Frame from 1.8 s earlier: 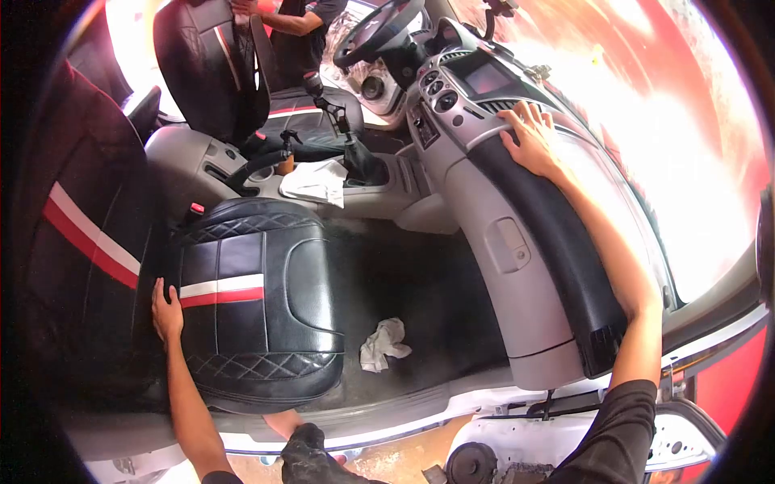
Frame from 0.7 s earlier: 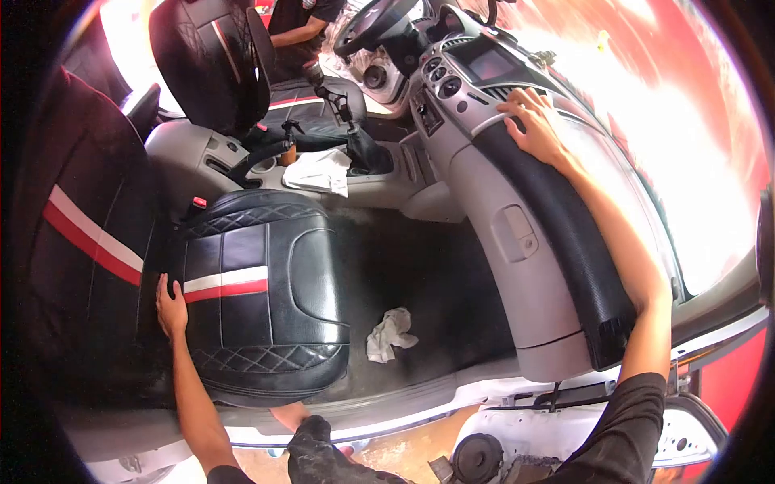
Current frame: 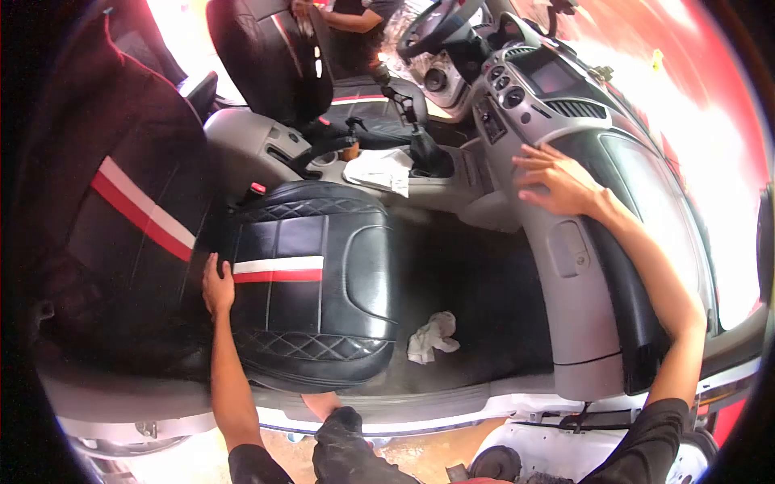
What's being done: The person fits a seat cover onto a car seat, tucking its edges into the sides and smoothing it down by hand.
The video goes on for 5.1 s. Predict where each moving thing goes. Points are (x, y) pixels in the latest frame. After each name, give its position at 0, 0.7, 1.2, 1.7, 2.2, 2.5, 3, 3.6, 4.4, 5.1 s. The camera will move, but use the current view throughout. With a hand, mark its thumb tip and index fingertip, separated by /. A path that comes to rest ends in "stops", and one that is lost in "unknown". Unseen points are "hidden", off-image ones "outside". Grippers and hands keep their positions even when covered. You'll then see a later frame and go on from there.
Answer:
right hand: (527, 193)/(524, 175) (525, 201)/(539, 200) stops

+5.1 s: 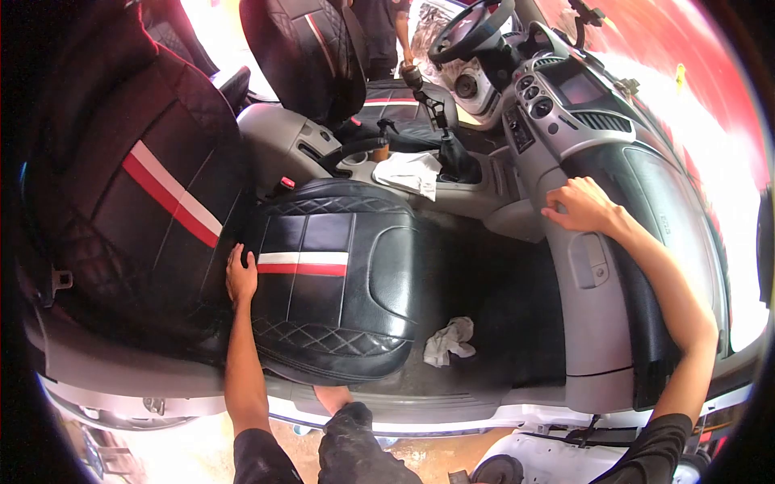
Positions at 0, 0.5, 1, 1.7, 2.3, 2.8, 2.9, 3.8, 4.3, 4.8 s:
left hand: (249, 254)/(240, 244) (249, 255)/(240, 245) (254, 261)/(242, 248) (268, 303)/(244, 283) (253, 291)/(234, 278) (289, 318)/(263, 310) (289, 311)/(262, 304) (239, 307)/(222, 304) stops

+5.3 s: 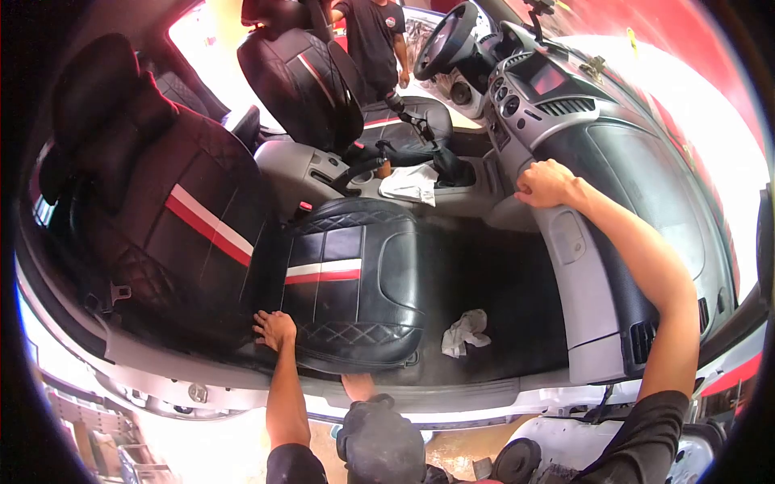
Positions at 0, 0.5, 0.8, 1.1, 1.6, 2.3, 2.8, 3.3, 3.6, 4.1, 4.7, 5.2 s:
left hand: (274, 315)/(258, 313) (274, 315)/(258, 313) (274, 314)/(258, 313) (274, 314)/(258, 313) (274, 314)/(259, 313) (274, 314)/(259, 313) (274, 315)/(259, 313) (274, 315)/(258, 313) (274, 314)/(258, 312) (283, 300)/(267, 294) (278, 284)/(260, 278) (278, 282)/(260, 277)

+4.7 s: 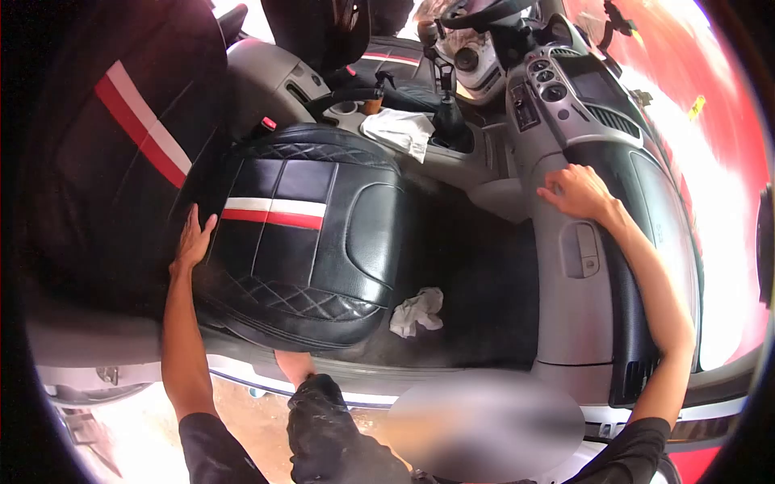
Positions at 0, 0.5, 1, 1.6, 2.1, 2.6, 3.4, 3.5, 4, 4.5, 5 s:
left hand: (214, 217)/(192, 205) (213, 215)/(193, 205) (220, 217)/(197, 204) (234, 217)/(226, 194) (223, 214)/(204, 196) (230, 192)/(210, 176) (297, 190)/(268, 164) (362, 261)/(356, 217) (329, 198)/(307, 163) (354, 214)/(337, 173) (357, 235)/(335, 187)

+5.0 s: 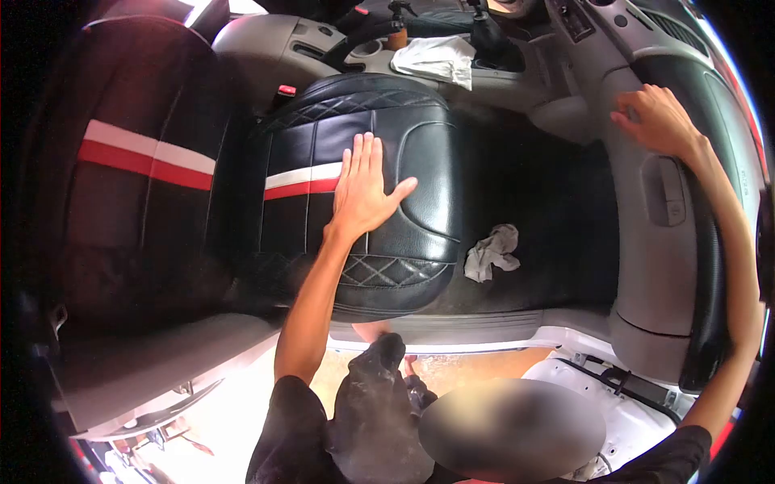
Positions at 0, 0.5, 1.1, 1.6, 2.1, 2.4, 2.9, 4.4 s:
left hand: (410, 189)/(373, 140) (405, 182)/(373, 137) (411, 254)/(370, 200) (349, 249)/(306, 219) (295, 189)/(260, 178) (266, 213)/(233, 214) (258, 217)/(243, 207) (263, 211)/(237, 204)

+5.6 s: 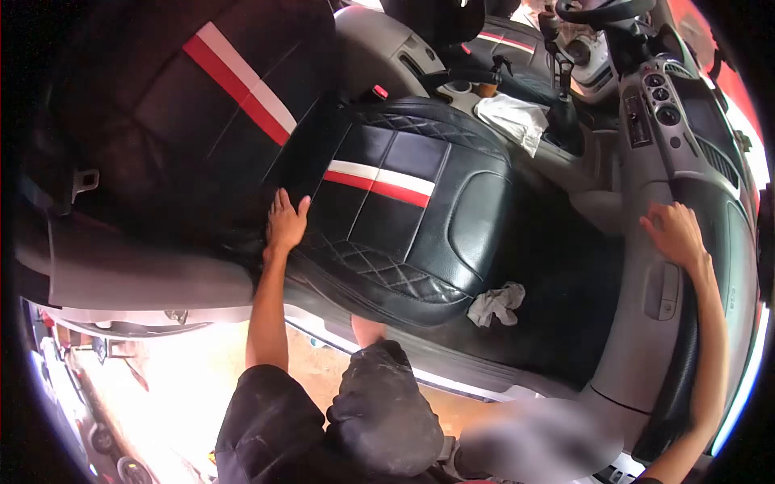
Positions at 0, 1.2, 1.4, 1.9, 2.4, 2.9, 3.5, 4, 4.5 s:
left hand: (306, 198)/(280, 187) (326, 156)/(300, 165) stops
right hand: (647, 220)/(656, 222) (647, 225)/(660, 229) (647, 226)/(660, 231) (647, 222)/(659, 228) (648, 220)/(659, 228) (656, 203)/(665, 209) (660, 198)/(667, 197) stops

